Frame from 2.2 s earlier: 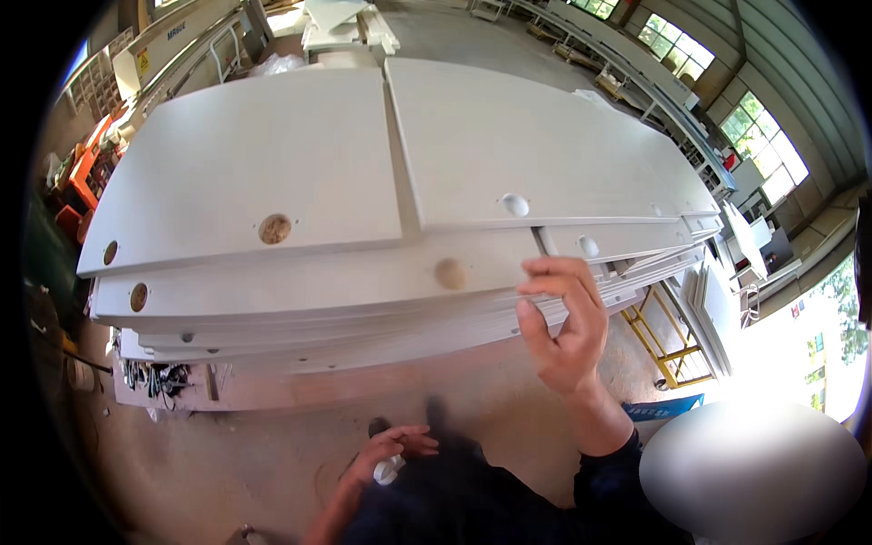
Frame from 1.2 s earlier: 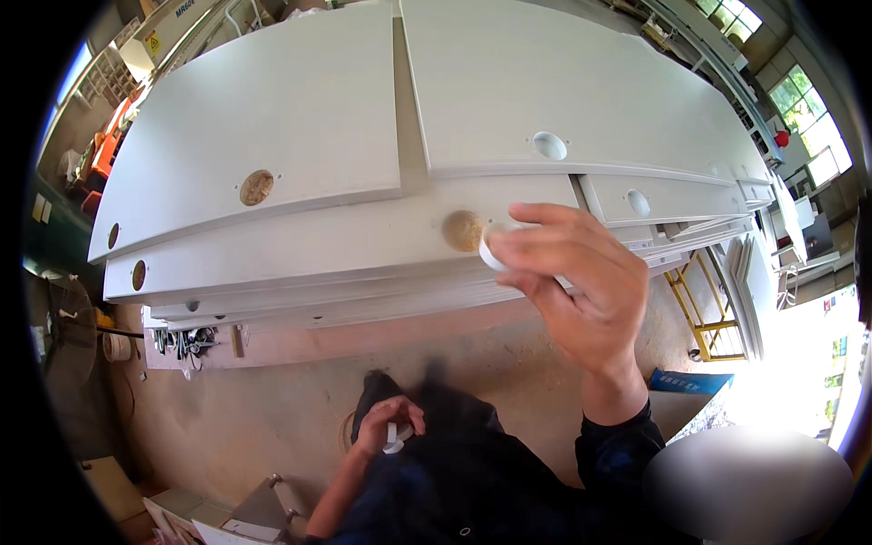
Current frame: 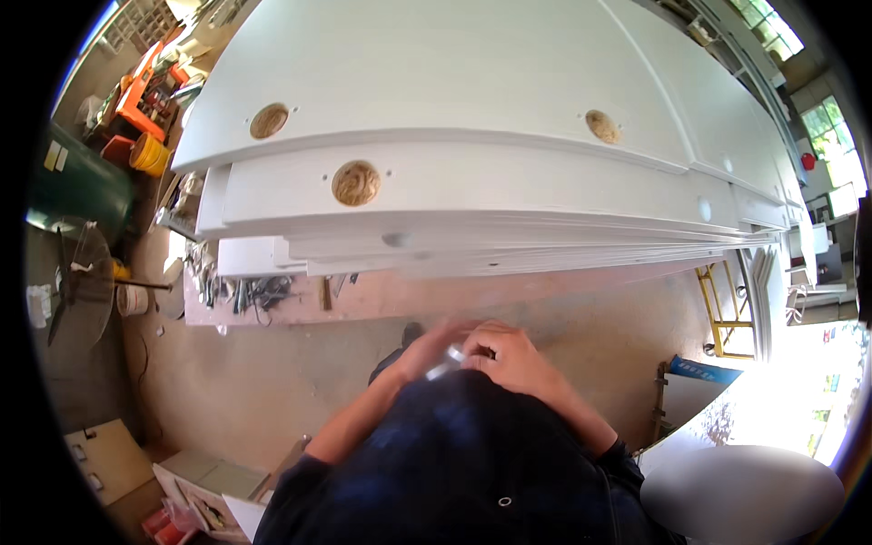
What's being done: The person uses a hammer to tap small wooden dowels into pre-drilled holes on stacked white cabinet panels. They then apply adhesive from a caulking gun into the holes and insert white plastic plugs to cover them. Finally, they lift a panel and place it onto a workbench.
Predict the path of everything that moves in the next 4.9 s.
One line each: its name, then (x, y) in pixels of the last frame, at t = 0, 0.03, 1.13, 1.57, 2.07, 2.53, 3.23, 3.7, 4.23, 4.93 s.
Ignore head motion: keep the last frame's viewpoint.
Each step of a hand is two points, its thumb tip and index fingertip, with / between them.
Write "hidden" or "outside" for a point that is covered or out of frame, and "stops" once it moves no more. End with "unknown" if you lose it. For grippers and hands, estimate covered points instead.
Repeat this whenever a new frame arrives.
white plastic plug: (444, 364) (441, 364) (397, 376) (396, 383) (383, 393) (360, 361) (347, 354) (340, 366) (344, 349) (337, 352)
left hand: (451, 320)/(480, 328) (448, 322)/(477, 331) (414, 333)/(446, 346) (406, 337)/(434, 343) (383, 349)/(411, 349) (367, 318)/(396, 323) (350, 309)/(383, 315) (345, 303)/(383, 316) (347, 304)/(378, 318) (346, 310)/(373, 322)
right hand: (467, 366)/(463, 356) (472, 364)/(470, 355) (600, 177)/(613, 137) (598, 172)/(600, 145) (591, 157)/(605, 151) (595, 157)/(606, 148) (461, 296)/(442, 269) (338, 369)/(335, 361) (406, 216)/(386, 195) (363, 249)/(376, 205)

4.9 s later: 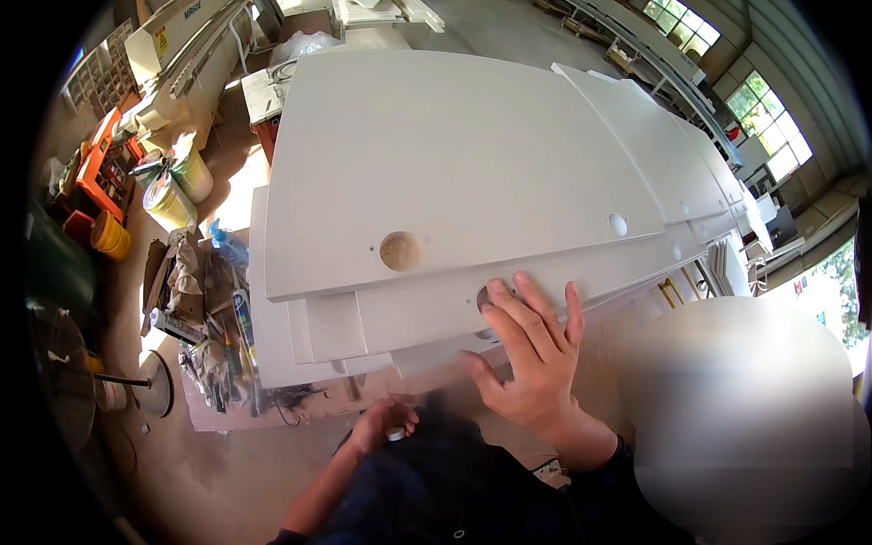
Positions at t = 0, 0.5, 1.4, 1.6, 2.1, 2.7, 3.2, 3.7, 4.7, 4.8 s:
white plastic plug: (395, 435) (383, 421) (400, 242) (403, 242) hidden hidden (446, 299) (446, 299) hidden hidden
left hand: (389, 395)/(413, 400) (359, 370)/(397, 377) (359, 392)/(391, 396) (354, 390)/(383, 391) (347, 406)/(372, 409) (339, 402)/(361, 403) (304, 334)/(259, 280) (249, 275)/(251, 257) (657, 252)/(659, 212) (656, 251)/(655, 214)
right hand: (473, 342)/(487, 306) (402, 437)/(391, 418) (414, 222)/(420, 217) (417, 226)/(422, 219) (370, 333)/(398, 241) (351, 329)/(391, 248) (572, 264)/(613, 208) (599, 282)/(622, 249) (699, 219)/(703, 215) (702, 222)/(707, 223)

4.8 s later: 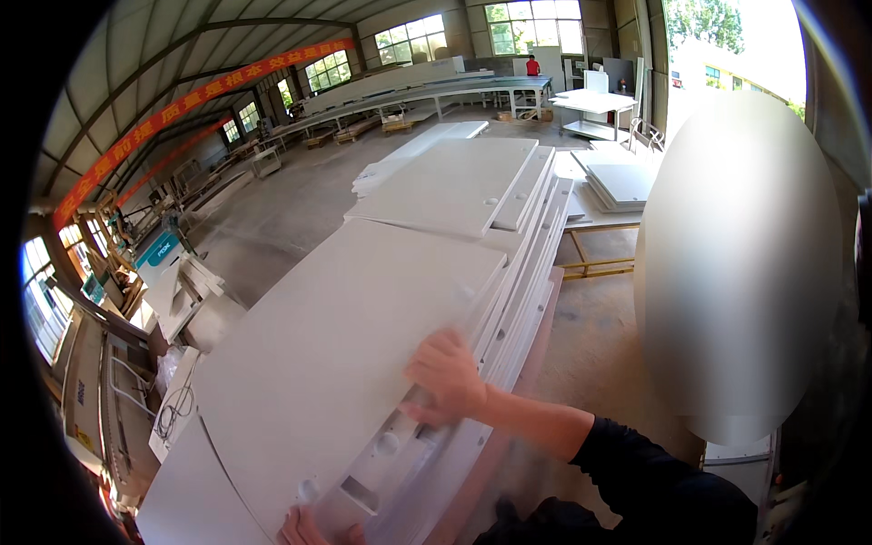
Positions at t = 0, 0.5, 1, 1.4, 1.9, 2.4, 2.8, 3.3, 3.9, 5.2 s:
square white cabinet panel: hidden hidden (542, 187) (542, 187) (542, 187) (542, 187) (529, 196) (554, 179) (543, 145) (522, 175)
left hand: (348, 527)/(298, 507) (327, 533)/(300, 540) (514, 224)/(491, 201) (493, 231)/(470, 223) (502, 231)/(481, 230) (589, 164)/(576, 164) (583, 211)/(573, 218) (585, 208)/(568, 211) (542, 120)/(535, 126) (553, 133)/(534, 130)
right hand: (399, 402)/(418, 379) (463, 364)/(463, 344) (503, 194)/(499, 185) (504, 201)/(507, 192) (591, 219)/(590, 215) (577, 234)/(580, 242) (578, 232)/(581, 239) (606, 179)/(608, 183) (589, 157)/(577, 151) (565, 232)/(560, 242)

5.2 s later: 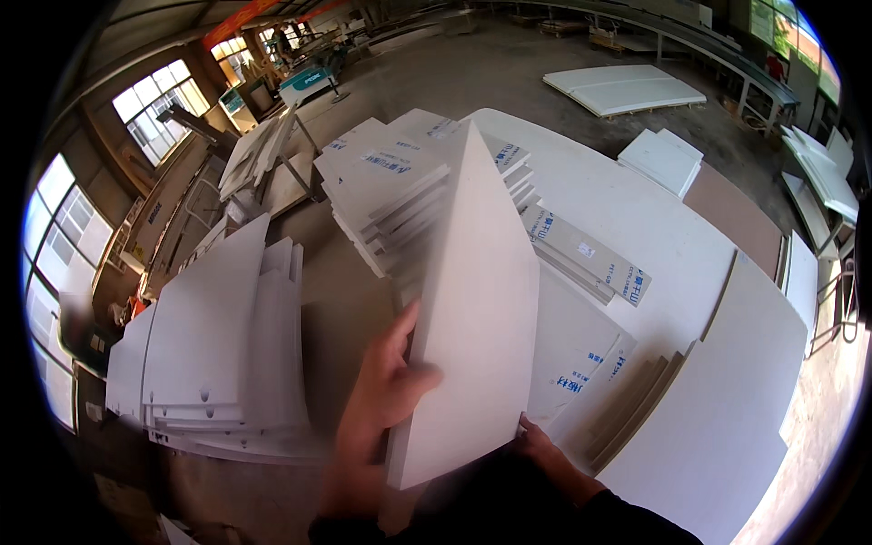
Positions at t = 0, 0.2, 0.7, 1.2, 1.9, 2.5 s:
square white cabinet panel: (474, 311) (504, 315) (235, 373) outside outside outside
left hand: (437, 368)/(432, 297) (378, 481)/(356, 391) outside outside outside outside
right hand: (516, 418)/(505, 415) (543, 411)/(528, 405) (509, 300)/(511, 278) (255, 509)/(252, 499) (226, 511)/(231, 511) (229, 527)/(238, 527)

